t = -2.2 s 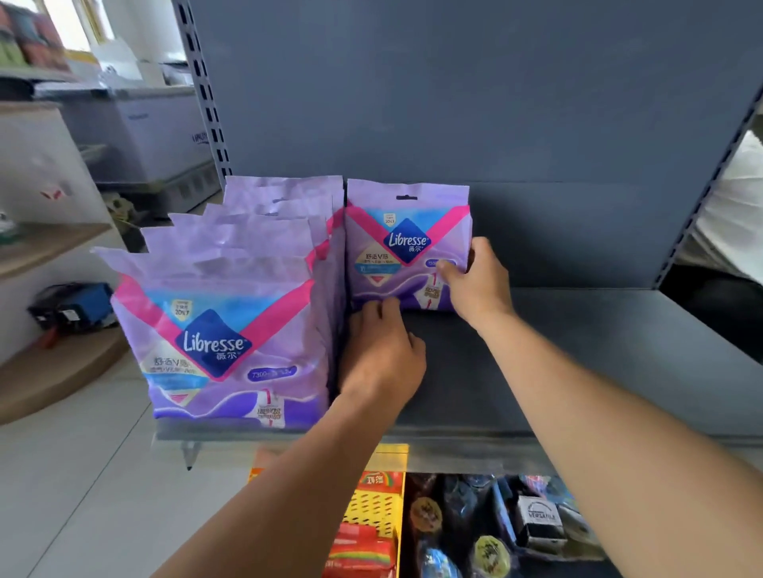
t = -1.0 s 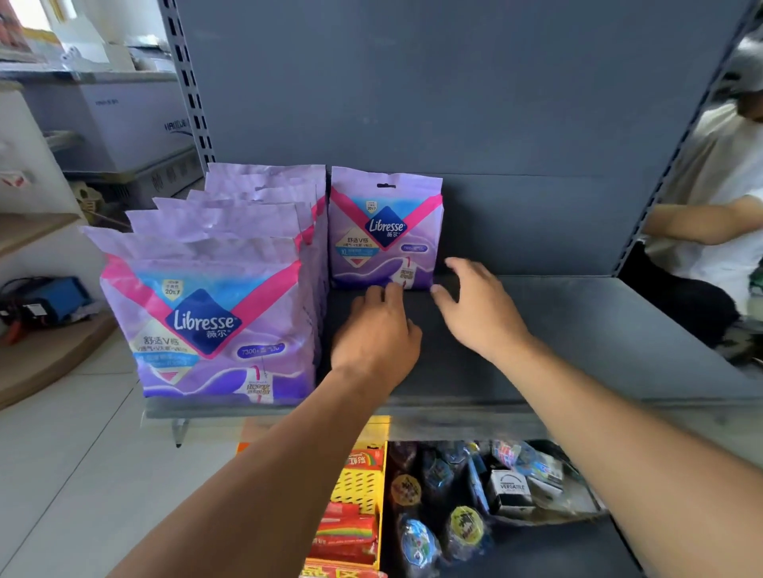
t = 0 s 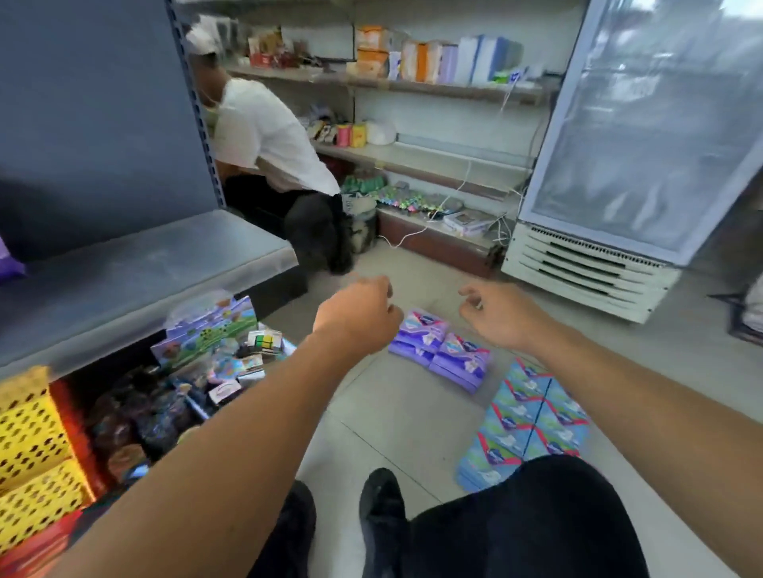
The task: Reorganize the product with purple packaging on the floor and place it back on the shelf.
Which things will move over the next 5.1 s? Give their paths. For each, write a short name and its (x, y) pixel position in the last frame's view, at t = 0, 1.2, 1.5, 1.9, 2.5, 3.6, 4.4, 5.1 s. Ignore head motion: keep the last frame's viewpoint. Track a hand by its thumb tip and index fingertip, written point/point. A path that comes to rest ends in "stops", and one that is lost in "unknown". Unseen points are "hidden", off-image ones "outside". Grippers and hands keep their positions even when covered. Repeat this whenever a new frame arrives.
purple Libresse pad pack: (461, 358) (468, 359) (452, 352) (413, 289) (189, 246) outside hidden hidden
left hand: (393, 303)/(387, 288) (441, 364)/(438, 354) (435, 347)/(423, 340) (398, 298)/(384, 300) (138, 261)/(124, 275) outside (365, 312)/(364, 305) (434, 341)/(430, 334)
right hand: (463, 305)/(459, 293) (469, 364)/(484, 373) (463, 356)/(471, 356) (436, 290)/(444, 291) (214, 250)/(229, 241) outside/(10, 220) (385, 315)/(382, 310) (457, 347)/(457, 342)

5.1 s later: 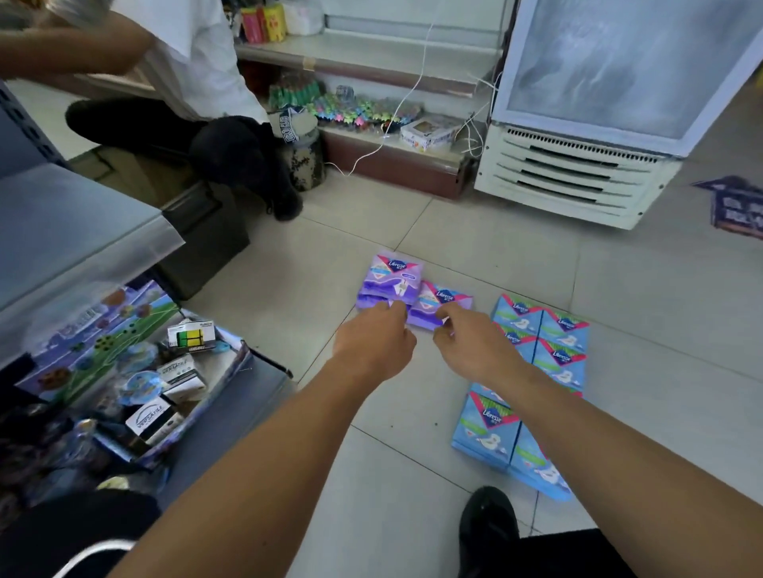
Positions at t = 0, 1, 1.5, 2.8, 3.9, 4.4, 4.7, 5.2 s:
purple Libresse pad pack: (391, 280) (393, 276) (397, 278) (121, 296) outside outside outside outside
left hand: (407, 324)/(400, 312) (378, 297)/(371, 287) (378, 282)/(371, 281) (8, 349)/outside outside outside outside outside
right hand: (438, 326)/(437, 314) (402, 299)/(410, 290) (410, 289)/(413, 286) (139, 319)/(184, 299) outside outside outside outside

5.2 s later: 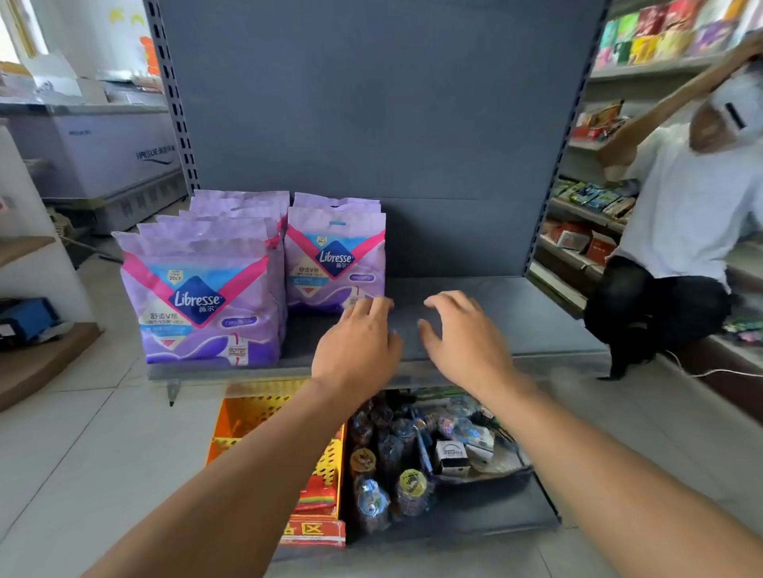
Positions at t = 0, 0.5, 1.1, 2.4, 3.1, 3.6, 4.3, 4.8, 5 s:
purple Libresse pad pack: outside outside outside outside outside outside (451, 316) (365, 279) (355, 269)
left hand: (393, 323)/(390, 297) (684, 471)/(673, 435) outside outside outside/(741, 546) (757, 471)/(726, 443) (413, 295)/(387, 290) (307, 332)/(299, 302) (322, 340)/(317, 303)
right hand: (421, 318)/(426, 298) (741, 534)/(733, 495) outside outside outside outside (487, 329)/(496, 321) (404, 284)/(417, 282) (393, 280)/(404, 276)

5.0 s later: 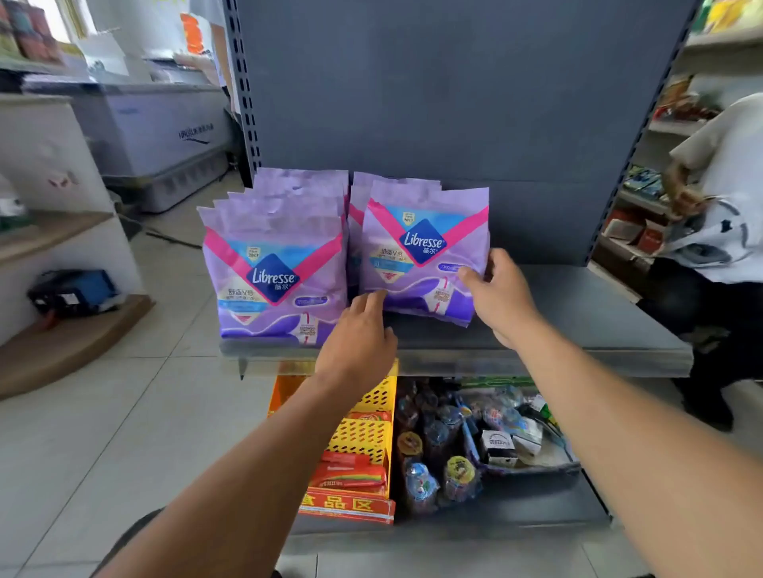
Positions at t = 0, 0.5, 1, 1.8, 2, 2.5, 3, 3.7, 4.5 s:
purple Libresse pad pack: (423, 253) (405, 253) (400, 254) (397, 207) stops
purple Libresse pad pack: (753, 537) (753, 537) (753, 537) (753, 537) (753, 537) (753, 537) (753, 537) (751, 553) outside
left hand: (390, 323)/(383, 285) (409, 317)/(395, 281) (410, 313)/(396, 284) (489, 334)/(490, 313) (599, 411)/(598, 391) outside outside/(758, 502) (718, 520)/(706, 519) outside
right hand: (460, 264)/(470, 262) (433, 270)/(445, 264) (429, 268)/(438, 261) (549, 343)/(543, 320) (689, 454)/(678, 424) outside outside outside outside

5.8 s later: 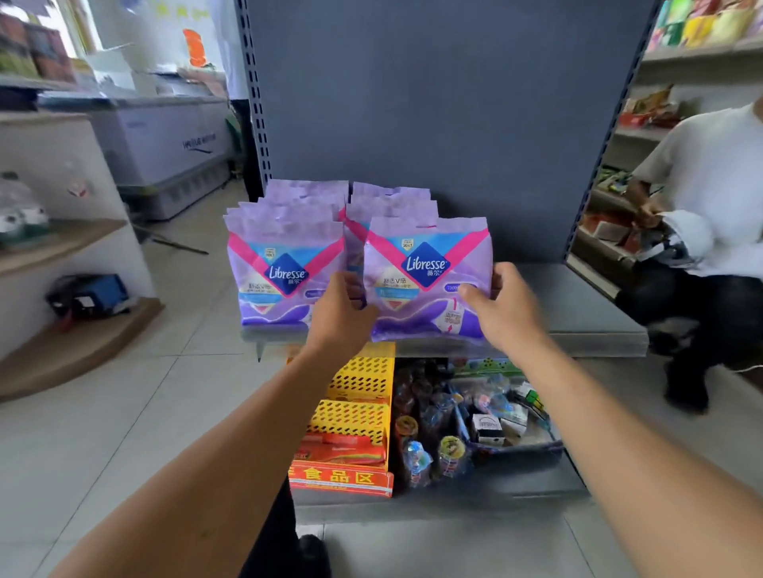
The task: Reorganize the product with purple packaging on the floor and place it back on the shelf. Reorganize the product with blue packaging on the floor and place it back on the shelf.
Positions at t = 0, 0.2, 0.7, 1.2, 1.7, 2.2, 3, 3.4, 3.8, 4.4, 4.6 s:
purple Libresse pad pack: (427, 278) (421, 262) (395, 272) (391, 270) (391, 267) (396, 274) hidden hidden hidden hidden hidden
left hand: (374, 303)/(361, 279) (362, 314)/(359, 301) (354, 318)/(354, 307) (341, 314)/(338, 307) (371, 309)/(367, 297) (490, 346)/(490, 329) outside outside outside outside outside
right hand: (464, 282)/(481, 274) (457, 270)/(472, 267) (420, 290)/(433, 279) (420, 287)/(434, 275) (419, 288)/(436, 272) (546, 365)/(548, 341) outside outside outside outside outside

